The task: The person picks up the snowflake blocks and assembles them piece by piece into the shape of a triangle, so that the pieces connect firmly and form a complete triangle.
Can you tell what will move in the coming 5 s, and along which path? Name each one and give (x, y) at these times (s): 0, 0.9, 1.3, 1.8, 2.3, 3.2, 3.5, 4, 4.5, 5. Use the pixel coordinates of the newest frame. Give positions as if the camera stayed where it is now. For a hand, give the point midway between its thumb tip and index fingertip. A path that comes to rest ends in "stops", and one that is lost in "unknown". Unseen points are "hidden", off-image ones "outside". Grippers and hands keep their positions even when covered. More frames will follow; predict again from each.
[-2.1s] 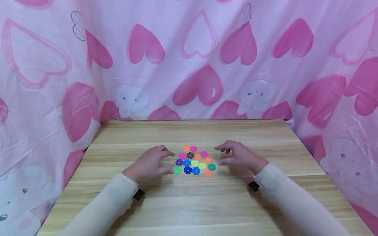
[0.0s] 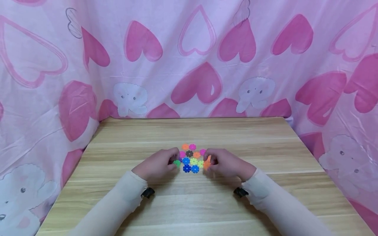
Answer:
light green snowflake block: (177, 163) (181, 149) (184, 152) (186, 153) (186, 155) (185, 154) (182, 152) stops
orange snowflake block: (207, 164) (199, 148) (195, 152) (195, 153) (194, 154) (193, 153) (190, 151) stops
left hand: (177, 166) (180, 151) (184, 154) (185, 155) (186, 158) (187, 155) (185, 153) stops
right hand: (207, 167) (199, 150) (195, 154) (195, 155) (194, 157) (196, 151) (206, 153) (212, 164) (212, 168) (210, 163)

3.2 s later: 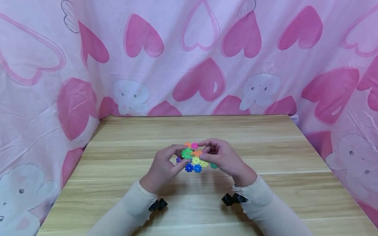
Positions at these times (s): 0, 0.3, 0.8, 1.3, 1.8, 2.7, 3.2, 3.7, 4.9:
light green snowflake block: (187, 154) (185, 152) (185, 152) (185, 153) (184, 151) (183, 150) (185, 152) (185, 154) (176, 158)
orange snowflake block: (196, 153) (192, 151) (192, 151) (193, 151) (191, 150) (191, 149) (192, 150) (193, 151) (183, 155)
teal green snowflake block: (214, 165) (214, 165) (214, 165) (213, 164) (212, 161) (201, 147) (201, 149) (200, 150) (190, 153)
right hand: (199, 151) (210, 153) (216, 164) (215, 168) (213, 163) (202, 149) (200, 151) (199, 151) (208, 148)

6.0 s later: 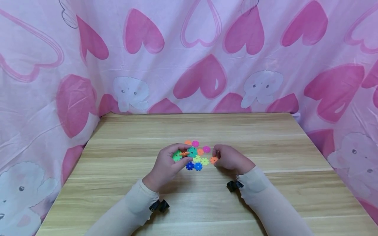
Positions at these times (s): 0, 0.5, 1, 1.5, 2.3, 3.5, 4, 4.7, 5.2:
orange snowflake block: (214, 160) (209, 153) (202, 149) (200, 151) (199, 153) (198, 150) (199, 151) (197, 150) (196, 148)
yellow snowflake block: (205, 161) (205, 161) (205, 161) (205, 161) (205, 161) (205, 162) (208, 165) (206, 161) (206, 145)
right hand: (215, 164) (211, 154) (203, 149) (201, 152) (201, 156) (204, 165) (208, 168) (206, 163) (205, 145)

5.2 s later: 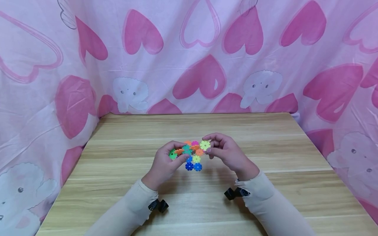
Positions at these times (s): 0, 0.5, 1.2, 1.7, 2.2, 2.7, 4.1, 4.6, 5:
light green snowflake block: (173, 155) (174, 156) (170, 152) (168, 139) (174, 138) (176, 139) (184, 142) (189, 146) (190, 149)
orange snowflake block: (180, 151) (180, 153) (177, 147) (175, 143) (177, 146) (179, 146) (184, 149) (188, 153) (189, 155)
teal green snowflake block: (187, 150) (188, 151) (185, 150) (181, 148) (181, 152) (183, 154) (186, 158) hidden hidden
orange snowflake block: (196, 148) (196, 149) (192, 149) (185, 154) (182, 159) (183, 161) (184, 166) (184, 170) (186, 170)
yellow snowflake block: (205, 145) (204, 147) (200, 149) (191, 158) (185, 166) (185, 168) (184, 172) (184, 175) (184, 175)
left hand: (188, 151) (189, 153) (183, 147) (174, 138) (178, 137) (180, 138) (186, 143) (191, 149) (194, 151)
right hand: (205, 145) (204, 147) (200, 149) (195, 156) (207, 151) (210, 159) (204, 149) (199, 149) (199, 151)

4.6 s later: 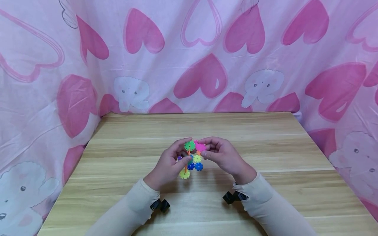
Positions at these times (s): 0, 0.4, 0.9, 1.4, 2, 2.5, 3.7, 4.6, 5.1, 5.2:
light green snowflake block: (190, 146) (191, 148) (191, 148) (191, 148) (187, 145) (184, 143) (181, 143) (183, 146) stops
orange snowflake block: (189, 153) (190, 155) (190, 155) (190, 154) (187, 151) (184, 149) (182, 150) (183, 153) stops
pink snowflake block: (200, 147) (201, 149) (200, 148) (199, 149) (195, 146) (192, 144) (190, 143) (191, 146) stops
blue snowflake block: (199, 167) (199, 167) (199, 167) (199, 167) (199, 167) (199, 166) (206, 170) (201, 146) (199, 147) (198, 149)
left hand: (192, 148) (195, 151) (195, 150) (195, 150) (191, 146) (187, 144) (185, 144) (187, 148) stops
right hand: (200, 149) (200, 150) (199, 150) (198, 151) (198, 148) (198, 167) (205, 171) (203, 147) (202, 148) (200, 149)

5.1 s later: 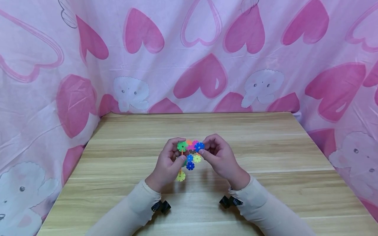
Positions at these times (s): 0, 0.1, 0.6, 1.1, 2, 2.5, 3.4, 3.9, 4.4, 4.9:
light green snowflake block: (182, 147) (181, 148) (179, 152) (178, 151) (176, 149) (176, 149) (176, 150) (177, 150) (177, 153) (178, 154)
pink snowflake block: (191, 147) (190, 149) (188, 152) (186, 152) (183, 149) (184, 149) (184, 150) (184, 149) (185, 152) (186, 154)
blue snowflake block: (199, 147) (198, 149) (195, 152) (194, 151) (191, 149) (191, 149) (191, 149) (191, 149) (192, 151) (193, 152)
orange snowflake block: hidden hidden hidden hidden (202, 153) (207, 160) (203, 150) (201, 148) (201, 151) (201, 153)
right hand: (201, 148) (200, 149) (197, 154) (195, 152) (202, 157) (206, 164) (201, 150) (200, 149) (200, 154) (199, 155)

